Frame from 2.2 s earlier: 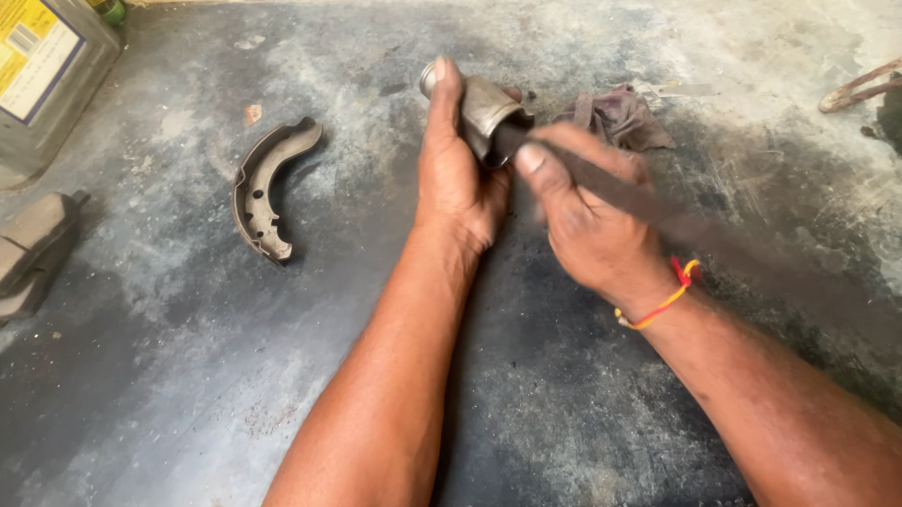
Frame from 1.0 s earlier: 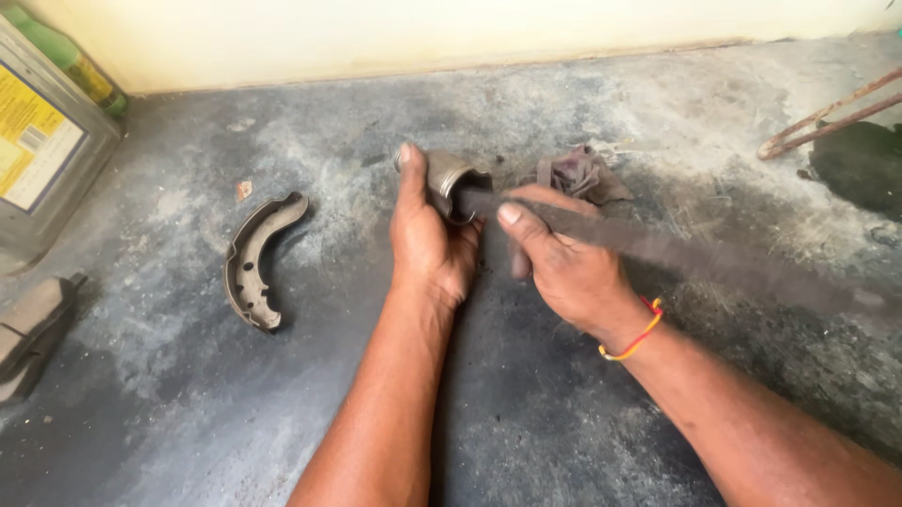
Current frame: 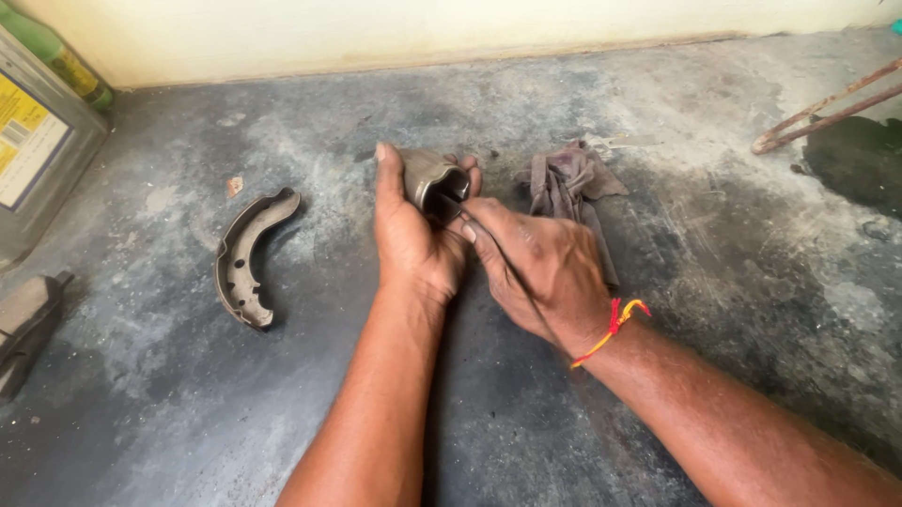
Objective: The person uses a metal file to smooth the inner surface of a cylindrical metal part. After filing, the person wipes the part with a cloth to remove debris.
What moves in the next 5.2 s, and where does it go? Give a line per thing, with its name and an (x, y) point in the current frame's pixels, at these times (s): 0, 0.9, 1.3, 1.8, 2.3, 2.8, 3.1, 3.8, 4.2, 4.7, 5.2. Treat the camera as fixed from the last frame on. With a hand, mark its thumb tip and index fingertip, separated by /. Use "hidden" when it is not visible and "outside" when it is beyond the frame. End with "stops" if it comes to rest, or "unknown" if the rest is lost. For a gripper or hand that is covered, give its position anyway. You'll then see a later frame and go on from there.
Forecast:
cylindrical metal housing: (430, 182) (439, 176) (434, 178) (434, 179) (431, 173) (438, 176) (435, 178) (444, 170) (453, 172) (458, 176) (466, 175)
long flat metal file blade: (554, 335) (648, 255) (545, 352) (529, 304) (647, 237) (617, 292) (558, 316) (633, 239) (571, 318) (601, 293) (578, 269)
left hand: (373, 143)/(430, 146) (386, 143)/(435, 145) (385, 151)/(436, 150) (384, 144)/(430, 150) (386, 146)/(428, 145) (388, 145)/(437, 145) (385, 145)/(447, 157) (395, 135)/(459, 152) (408, 135)/(461, 151) (417, 137)/(478, 162) (431, 137)/(478, 150)
right hand: (467, 228)/(468, 204) (484, 211)/(469, 207) (468, 235)/(461, 200) (459, 230)/(453, 208) (518, 197)/(493, 213) (482, 213)/(468, 200) (456, 223)/(457, 199) (498, 191)/(475, 205) (481, 204)/(477, 165) (481, 210)/(472, 182) (486, 198)/(483, 172)

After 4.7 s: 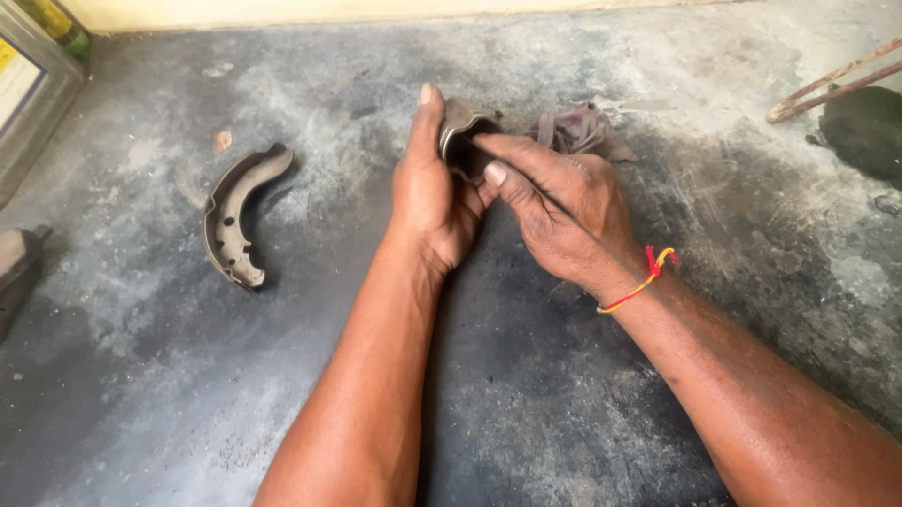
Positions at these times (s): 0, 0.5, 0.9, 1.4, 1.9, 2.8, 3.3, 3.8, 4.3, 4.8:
cylindrical metal housing: (464, 134) (472, 134) (461, 130) (459, 131) (461, 130) (434, 125) (431, 123) (433, 123) (444, 127) (435, 121)
long flat metal file blade: (617, 262) (597, 235) (622, 246) (603, 241) (663, 262) (649, 277) (659, 279) (727, 57) (749, 174) (749, 174)
grey-purple cloth rag: (581, 135) (581, 135) (581, 135) (581, 135) (581, 135) (581, 135) (581, 135) (581, 135) (595, 116) (558, 143)
left hand: (421, 88)/(485, 120) (436, 88)/(485, 106) (417, 81)/(480, 104) (415, 87)/(473, 107) (420, 90)/(474, 111) (375, 97)/(434, 102) (374, 93)/(439, 98) (375, 88)/(434, 96) (390, 88)/(452, 99) (384, 86)/(442, 96)
right hand: (490, 170)/(480, 140) (496, 157)/(493, 128) (488, 168)/(479, 137) (474, 188)/(465, 159) (486, 174)/(476, 150) (500, 171)/(489, 140) (501, 167)/(493, 145) (776, 40)/(682, 73) (601, 112)/(610, 86) (577, 134)/(591, 119)

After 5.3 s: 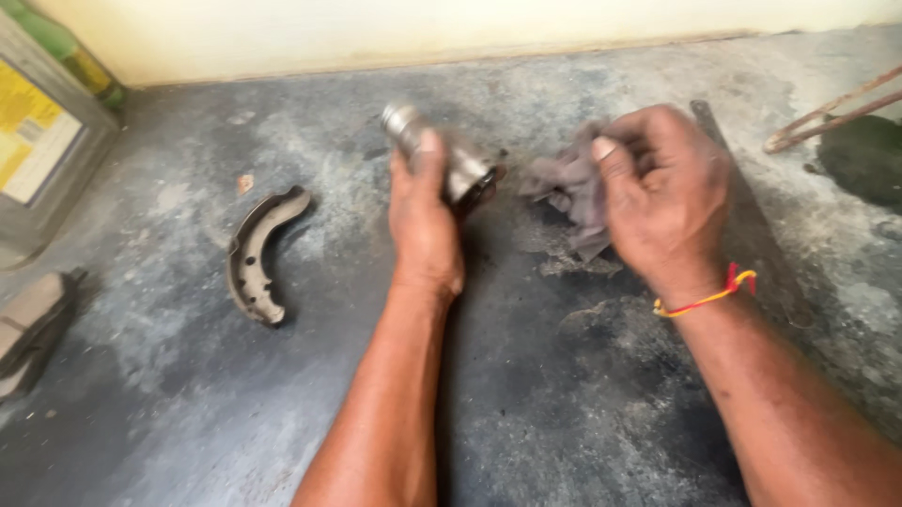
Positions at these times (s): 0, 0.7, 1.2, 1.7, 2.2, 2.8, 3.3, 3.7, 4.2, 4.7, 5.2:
cylindrical metal housing: (443, 155) (472, 158) (455, 171) (495, 163) (471, 170) (476, 168) (474, 170) stops
grey-purple cloth rag: (574, 194) (590, 199) (524, 202) (558, 201) (542, 208) (532, 214) (530, 219) (469, 295) (544, 230) (504, 258) (503, 261)
left hand: (428, 133)/(409, 127) (487, 149)/(433, 126) (425, 143)/(481, 149) (491, 149)/(506, 153) (459, 144)/(485, 157) (478, 145)/(482, 144) (471, 151)/(489, 157) (469, 142)/(499, 150) (482, 151)/(489, 160) (451, 145)/(492, 161) (463, 146)/(498, 171)
right hand: (594, 146)/(594, 148) (606, 138)/(608, 140) (454, 297)/(473, 224) (475, 299)/(489, 257) (472, 312)/(496, 288) (519, 231)/(505, 263) (457, 328)/(487, 291) (593, 194)/(521, 260) (465, 304)/(475, 284) (461, 299)/(490, 274) (462, 300)/(485, 274)

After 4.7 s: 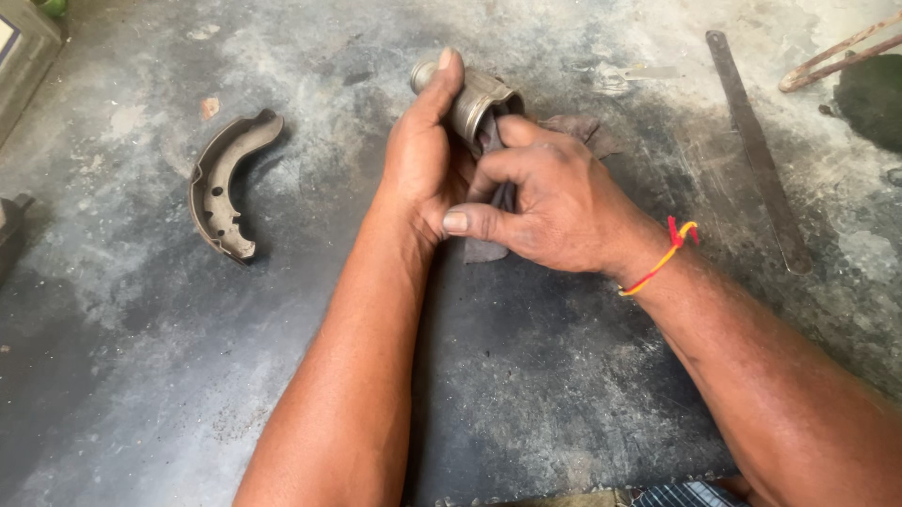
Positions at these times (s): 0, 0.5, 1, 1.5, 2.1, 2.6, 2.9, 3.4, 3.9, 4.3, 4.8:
grey-purple cloth rag: (505, 176) (504, 178) (544, 141) (495, 206) (536, 152) (503, 189) (497, 185) (492, 189) (485, 182) (528, 148) (486, 203)
left hand: (443, 52)/(491, 76) (458, 53)/(497, 90) (461, 58)/(494, 93) (470, 70)/(492, 83) (440, 52)/(478, 73) (463, 70)/(502, 88) (443, 61)/(482, 83) (465, 64)/(496, 88) (448, 58)/(481, 78) (438, 62)/(473, 77) (458, 71)/(479, 75)
right hand: (452, 233)/(484, 208) (453, 235)/(478, 208) (436, 253)/(478, 206) (461, 202)/(488, 194) (438, 246)/(468, 224) (447, 217)/(479, 201) (454, 219)/(485, 202) (440, 257)/(479, 219) (441, 227)/(473, 210) (434, 259)/(473, 229) (467, 190)/(484, 206)

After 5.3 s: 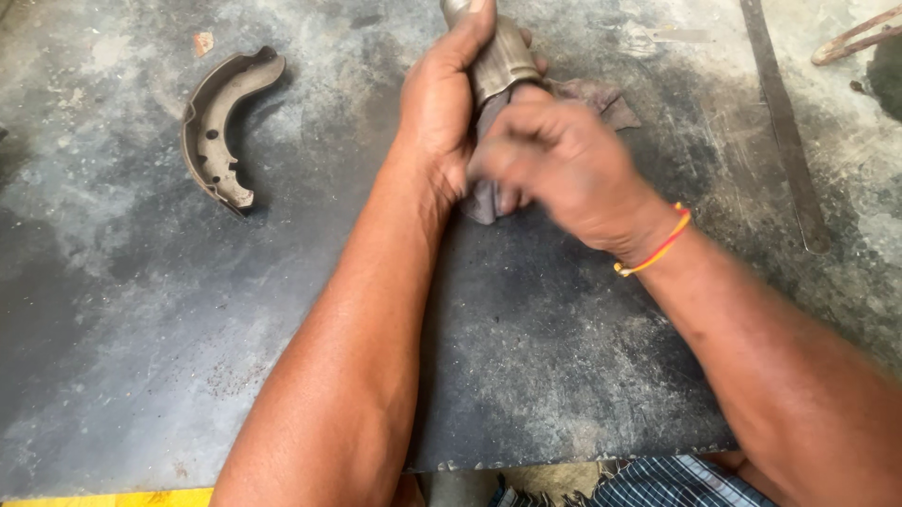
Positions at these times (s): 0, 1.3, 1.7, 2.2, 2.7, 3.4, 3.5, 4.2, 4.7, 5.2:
cylindrical metal housing: (493, 48) (471, 45) (486, 50) (497, 46) (503, 44) (517, 45) (517, 48) (514, 38) (507, 47) (513, 37)
grey-purple cloth rag: (496, 134) (513, 110) (521, 107) (555, 88) (585, 79) (581, 80) (582, 81) (561, 93) (554, 94) (526, 94)
left hand: (477, 1)/(513, 30) (437, 5)/(502, 14) outside/(514, 14) (472, 5)/(531, 31) (486, 15)/(521, 31) (499, 13)/(530, 39) (497, 12)/(533, 36) (472, 10)/(530, 24) (466, 15)/(513, 19) (502, 4)/(527, 21)
right hand: (482, 164)/(480, 183) (506, 124)/(499, 81) (489, 129)/(519, 86) (473, 207)/(475, 142) (492, 164)/(485, 147) (465, 182)/(498, 140) (465, 189)/(494, 147) (454, 197)/(484, 65) (458, 191)/(499, 9) (511, 134)/outside

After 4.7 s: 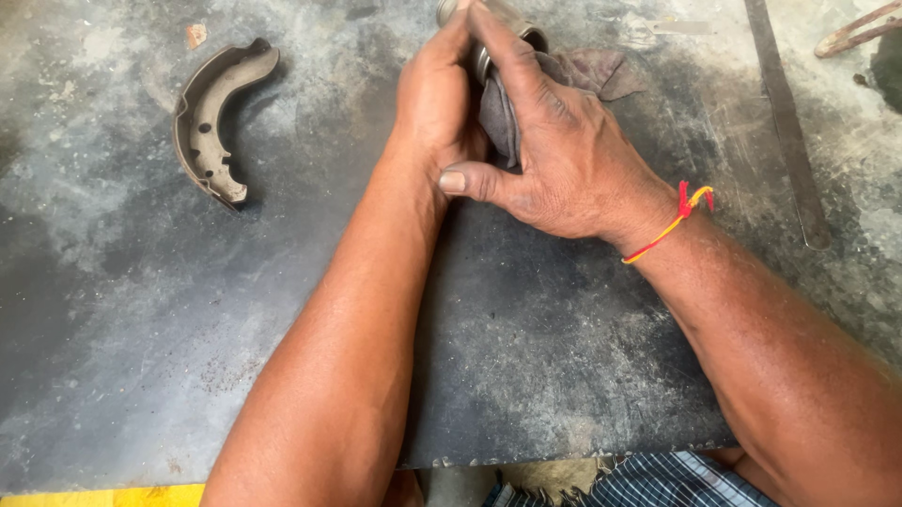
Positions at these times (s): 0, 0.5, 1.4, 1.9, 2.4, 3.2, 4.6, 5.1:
cylindrical metal housing: (496, 39) (502, 29) (507, 39) (506, 26) (474, 29) (484, 36) (500, 35) (501, 42)
grey-purple cloth rag: (543, 87) (514, 88) (525, 101) (501, 95) (503, 98) (505, 102) (522, 99) (516, 104)
left hand: (454, 7)/(503, 11) outside/(516, 13) (477, 0)/(499, 32) outside/(542, 29) outside/(489, 4) outside/(491, 22) outside/(520, 26) (478, 1)/(536, 24)
right hand: (447, 187)/(486, 0) (497, 129)/outside (483, 155)/outside (536, 125)/outside (475, 178)/outside (475, 147)/outside (487, 157)/outside (481, 158)/outside

